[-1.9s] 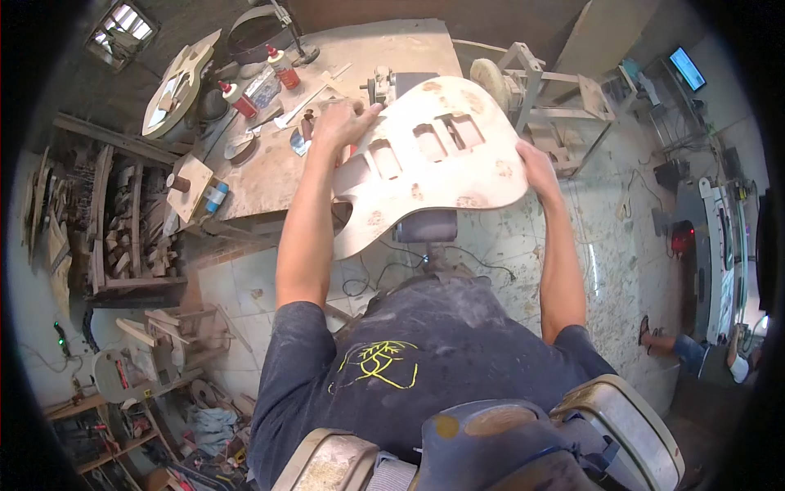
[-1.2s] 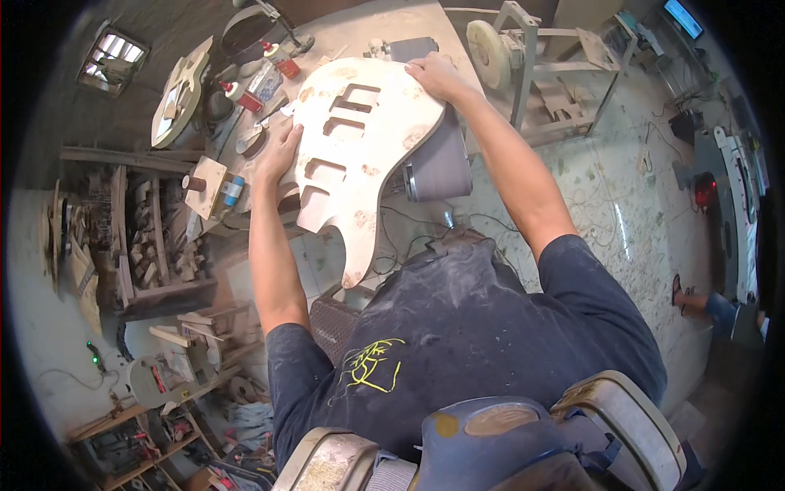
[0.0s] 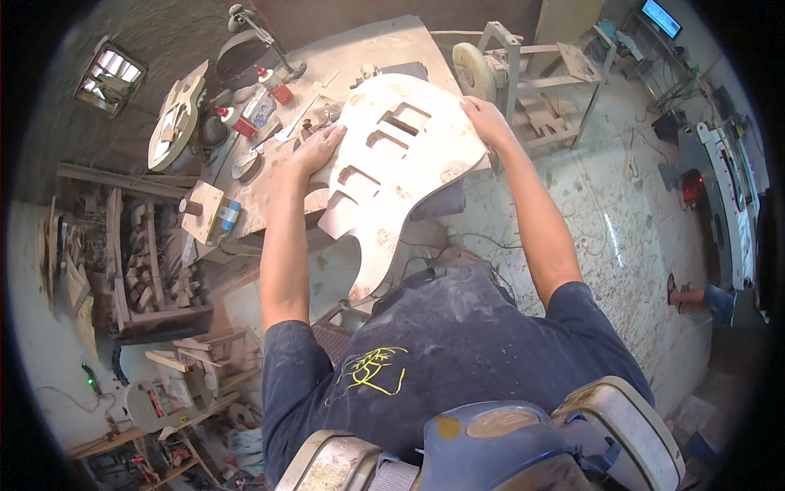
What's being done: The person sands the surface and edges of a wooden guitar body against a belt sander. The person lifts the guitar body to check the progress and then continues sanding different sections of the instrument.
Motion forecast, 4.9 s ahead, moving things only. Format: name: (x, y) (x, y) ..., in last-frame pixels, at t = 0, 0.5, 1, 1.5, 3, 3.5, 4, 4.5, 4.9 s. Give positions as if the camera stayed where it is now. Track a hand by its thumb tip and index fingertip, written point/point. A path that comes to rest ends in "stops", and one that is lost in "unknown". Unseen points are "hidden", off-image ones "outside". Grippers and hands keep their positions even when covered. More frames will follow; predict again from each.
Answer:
unfinished wooden guitar body: (392, 162) (452, 134) (503, 112) (499, 113) (464, 125) (397, 147) (357, 158) (357, 162) (375, 161)
left hand: (348, 128)/(341, 127) (390, 104)/(386, 91) (450, 75)/(444, 61) (445, 74)/(439, 61) (415, 86)/(402, 81) (346, 123)/(334, 117) (303, 148)/(299, 153) (301, 151)/(300, 152) (318, 141)/(316, 143)
right hand: (463, 103)/(460, 103) (540, 125)/(526, 129) (583, 116)/(573, 119) (580, 114)/(571, 119) (552, 121)/(544, 119) (464, 89)/(460, 93) (414, 81)/(407, 87) (419, 90)/(413, 95) (442, 96)/(439, 96)

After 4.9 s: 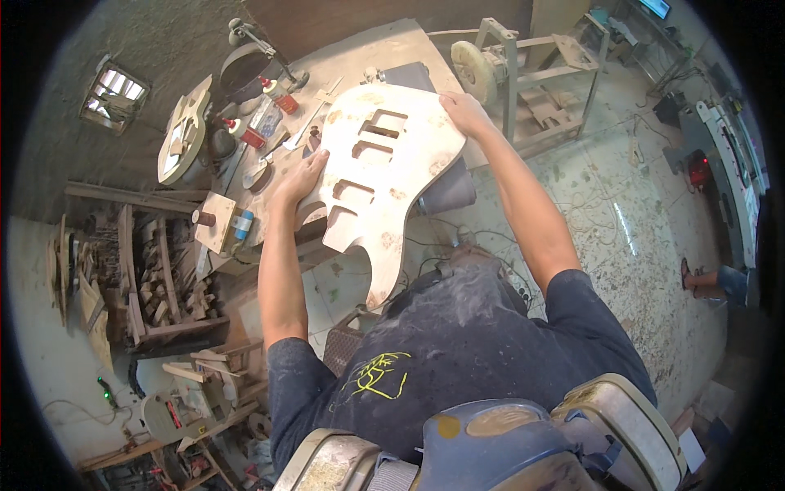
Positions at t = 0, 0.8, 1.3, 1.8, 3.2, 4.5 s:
unfinished wooden guitar body: (380, 167) (418, 153) (273, 119) (280, 123) (303, 31) (335, 37)
left hand: (323, 152)/(322, 153) (367, 129)/(363, 121) (327, 131)/(398, 130) (339, 150)/(385, 178) (310, 85)/(313, 68) (235, 134)/(239, 111)
right hand: (441, 98)/(439, 98) (504, 103)/(500, 108) (486, 28)/(462, 18) (387, 121)/(363, 117) (399, 168)/(374, 150) (442, 76)/(447, 107)

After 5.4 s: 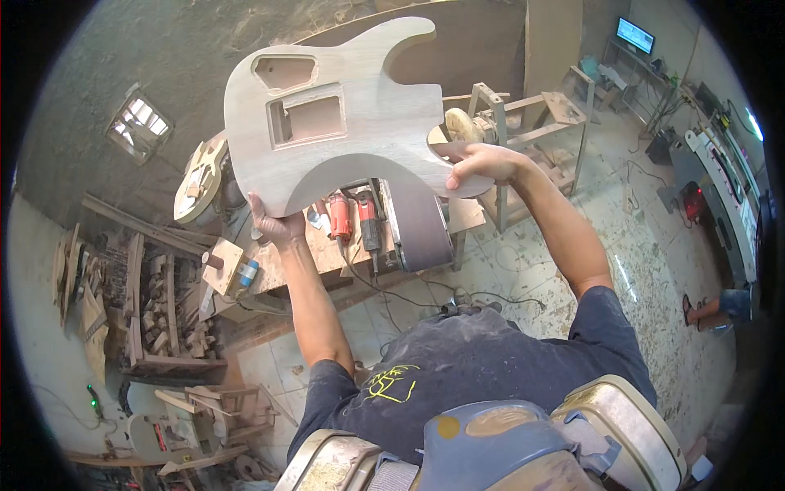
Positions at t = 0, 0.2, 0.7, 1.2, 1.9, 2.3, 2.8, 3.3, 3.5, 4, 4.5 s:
unfinished wooden guitar body: (343, 117) (349, 118) (365, 135) (357, 136) (366, 138) (369, 122) (415, 201) (404, 201) (392, 207) (379, 214) (382, 213)
left hand: (250, 195)/(256, 172) (254, 196)/(261, 173) (259, 182)/(275, 166) (249, 180)/(269, 160) (267, 167)/(289, 152) (260, 179)/(283, 158) (338, 197)/(342, 185) (334, 207)/(336, 198) (325, 216)/(329, 206) (314, 225)/(318, 219) (318, 219)/(319, 218)
right hand: (450, 183)/(427, 163) (462, 183)/(435, 174) (484, 193)/(456, 170) (484, 184)/(465, 162) (504, 180)/(479, 165) (491, 164)/(476, 139) (484, 137)/(463, 121) (457, 131)/(447, 123) (431, 129)/(437, 123) (412, 132)/(422, 126) (425, 130)/(428, 129)

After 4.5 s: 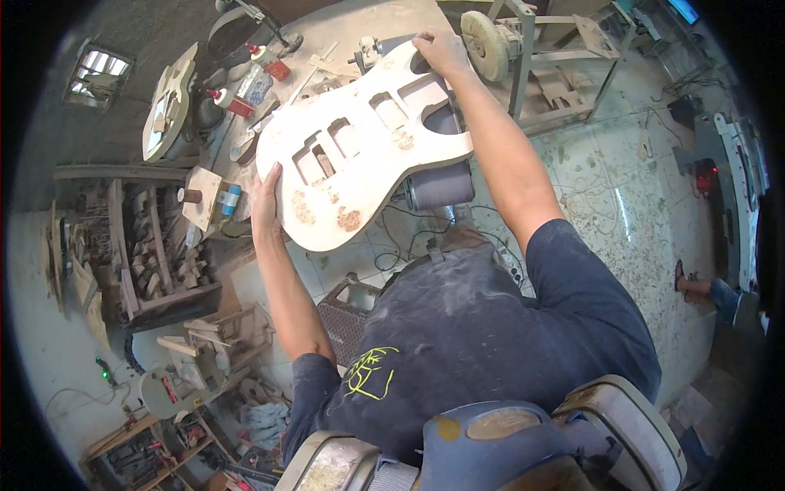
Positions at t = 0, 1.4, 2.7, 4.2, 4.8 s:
unfinished wooden guitar body: (353, 147) (355, 145) (511, 108) (500, 106) (472, 102)
left hand: (276, 164)/(280, 158) (287, 165)/(276, 159) (467, 79)/(431, 36) (453, 92)/(396, 64) (422, 98)/(365, 85)
right hand: (412, 42)/(417, 39) (417, 43)/(419, 39) (626, 123)/(622, 122) (588, 66)/(586, 68) (540, 30)/(543, 36)

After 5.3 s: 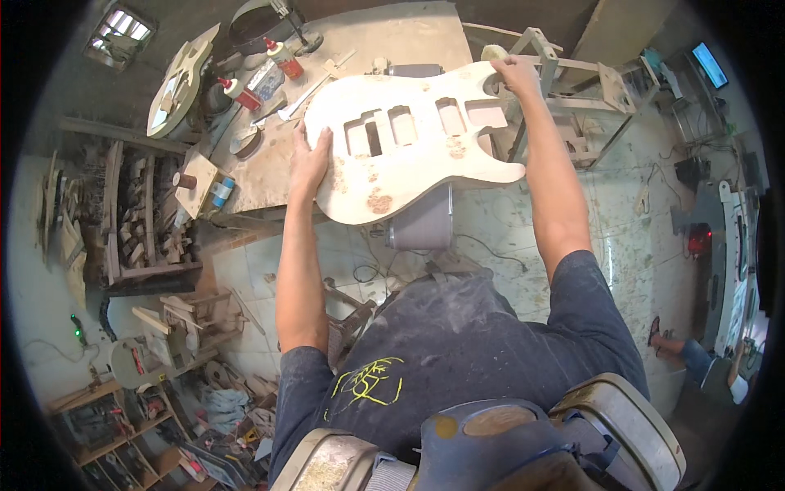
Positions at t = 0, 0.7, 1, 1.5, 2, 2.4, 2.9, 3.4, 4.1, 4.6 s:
unfinished wooden guitar body: (405, 137) (353, 148) (347, 149) (360, 140) (351, 150) (375, 141) (437, 135) (496, 137) (500, 134) (511, 139)
left hand: (331, 128)/(304, 122) (273, 154)/(286, 156) (266, 154)/(279, 155) (283, 151)/(292, 150) (274, 155)/(282, 158) (317, 138)/(288, 124) (382, 116)/(344, 95) (458, 108)/(425, 71) (462, 99)/(441, 65) (471, 113)/(433, 73)
right hand: (493, 62)/(502, 69) (433, 65)/(444, 68) (423, 68)/(434, 67) (437, 59)/(448, 58) (426, 68)/(434, 67) (457, 66)/(465, 67) (532, 88)/(537, 92) (598, 142)/(597, 149) (606, 150)/(604, 154) (606, 135)/(604, 139)

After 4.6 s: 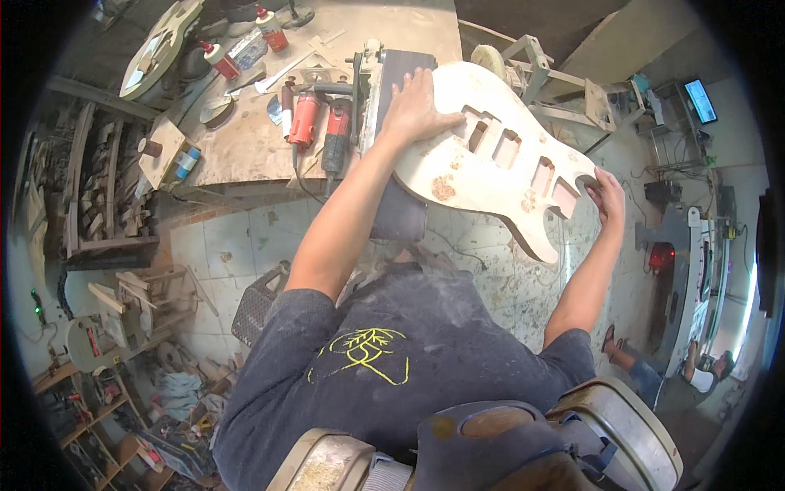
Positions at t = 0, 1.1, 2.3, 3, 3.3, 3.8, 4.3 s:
unfinished wooden guitar body: (497, 155) (420, 129) (325, 131) (346, 126) (401, 124) (462, 49) (361, 43)
left hand: (461, 122)/(425, 69) (374, 112)/(321, 81) (243, 126)/(234, 118) (273, 126)/(260, 112) (316, 104)/(319, 111) (250, 54)/(293, 29) (208, 109)/(235, 71)
right hand: (597, 167)/(594, 170) (526, 88)/(529, 102) (421, 52)/(434, 53) (450, 59)/(455, 59) (513, 69)/(513, 70) unknown

